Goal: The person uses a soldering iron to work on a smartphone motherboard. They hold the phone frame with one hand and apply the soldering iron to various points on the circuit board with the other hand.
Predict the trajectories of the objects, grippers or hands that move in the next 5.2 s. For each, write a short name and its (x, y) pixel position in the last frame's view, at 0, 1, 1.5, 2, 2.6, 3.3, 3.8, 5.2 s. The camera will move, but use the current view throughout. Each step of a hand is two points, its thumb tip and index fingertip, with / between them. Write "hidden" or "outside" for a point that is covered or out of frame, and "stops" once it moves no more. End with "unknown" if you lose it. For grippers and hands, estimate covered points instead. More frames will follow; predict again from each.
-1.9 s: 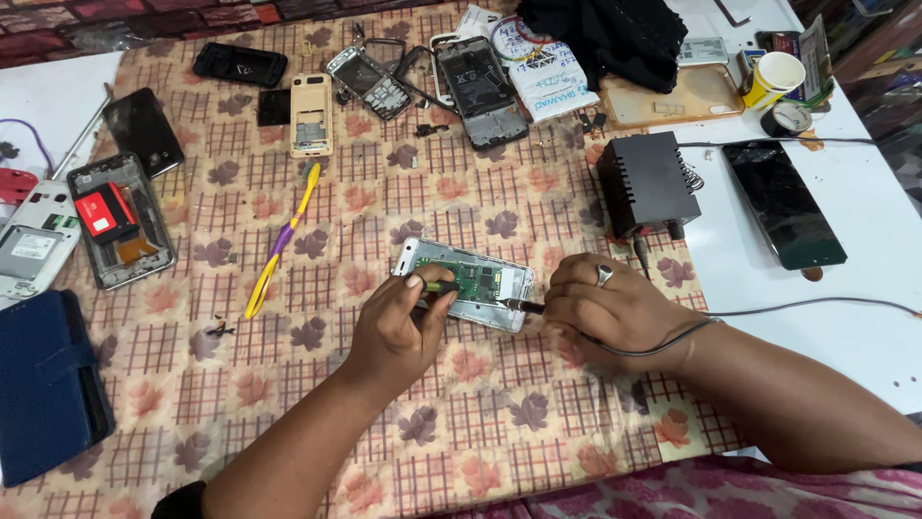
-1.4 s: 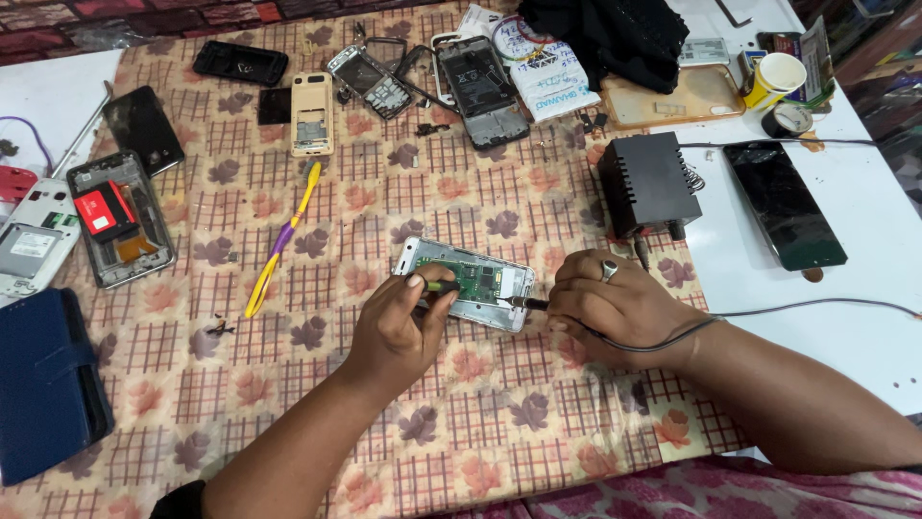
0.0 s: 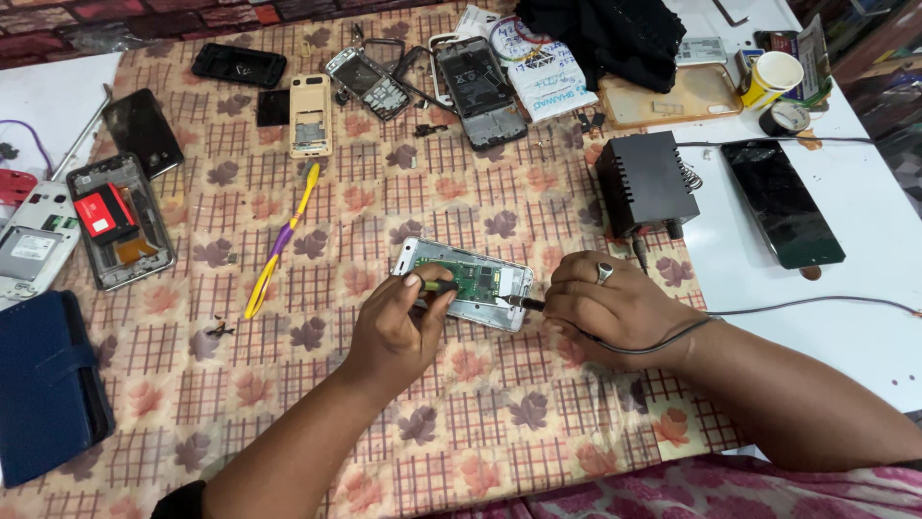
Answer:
small green-handled tool: (434, 285) (435, 286) (433, 286) (432, 286) (432, 285) (432, 285) (433, 286) (446, 299)
left hand: (447, 294)/(416, 281) (447, 294)/(416, 280) (445, 294)/(413, 277) (446, 293)/(414, 278) (445, 293)/(413, 280) (446, 294)/(415, 284) (446, 294)/(414, 282) (462, 306)/(434, 292)

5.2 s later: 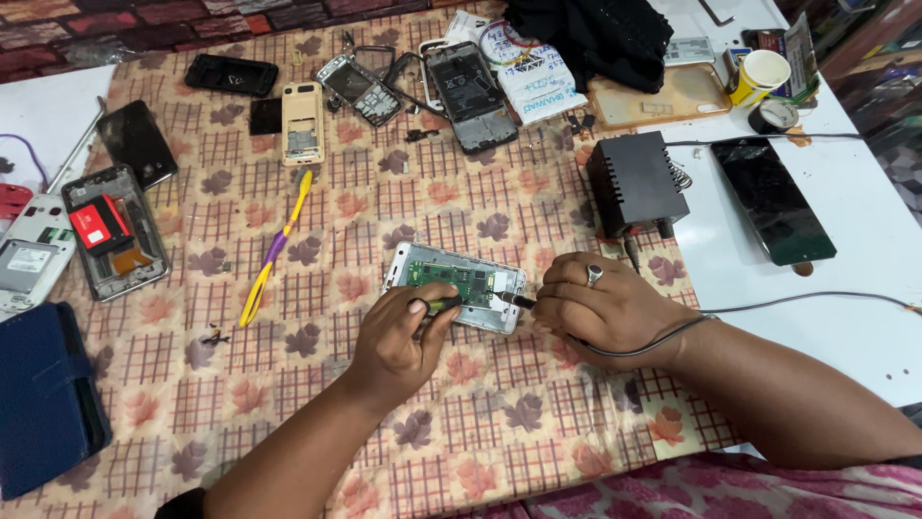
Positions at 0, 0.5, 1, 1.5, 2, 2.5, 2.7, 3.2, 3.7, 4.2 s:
black corded soldering iron: (532, 304) (532, 309) (530, 306) (529, 309) (523, 333) (523, 336) (523, 330) (524, 326) stops
right hand: (560, 332)/(542, 308) (557, 335)/(543, 311) (549, 326)/(536, 308) (551, 330)/(537, 311) (534, 358)/(530, 346) (530, 357)/(531, 346) (534, 354)/(535, 341) (534, 354)/(542, 341) (533, 352)/(535, 334) (538, 347)/(536, 330)

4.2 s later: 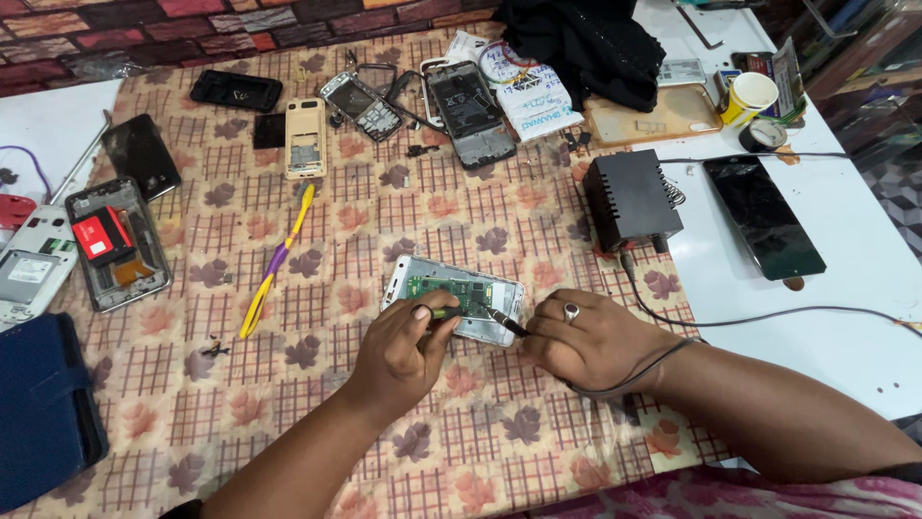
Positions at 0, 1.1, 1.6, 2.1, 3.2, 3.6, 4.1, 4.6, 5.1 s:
black corded soldering iron: (521, 332) (523, 324) (520, 326) (520, 328) (534, 294) (534, 300) (533, 305) (531, 303) (529, 299)
right hand: (535, 359)/(533, 342) (534, 356)/(530, 335) (534, 361)/(528, 340) (528, 357)/(531, 340) (542, 299)/(549, 289) (542, 307)/(548, 296) (544, 316)/(549, 305) (542, 315)/(549, 303) (535, 312)/(541, 302)

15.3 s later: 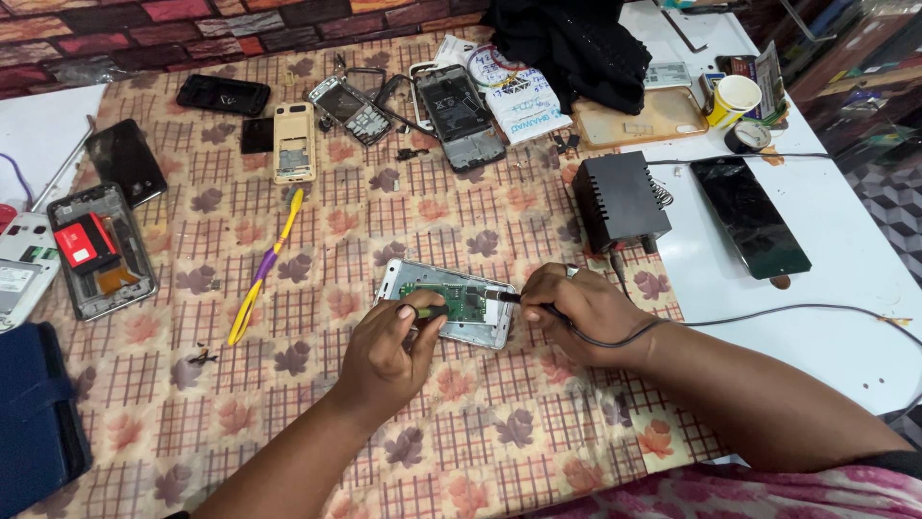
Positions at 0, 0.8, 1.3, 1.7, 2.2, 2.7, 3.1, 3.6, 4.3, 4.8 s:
right hand: (528, 314)/(533, 303) (527, 313)/(532, 306) (528, 311)/(533, 301) (528, 311)/(529, 301) (528, 320)/(535, 310) (529, 328)/(532, 318) stops

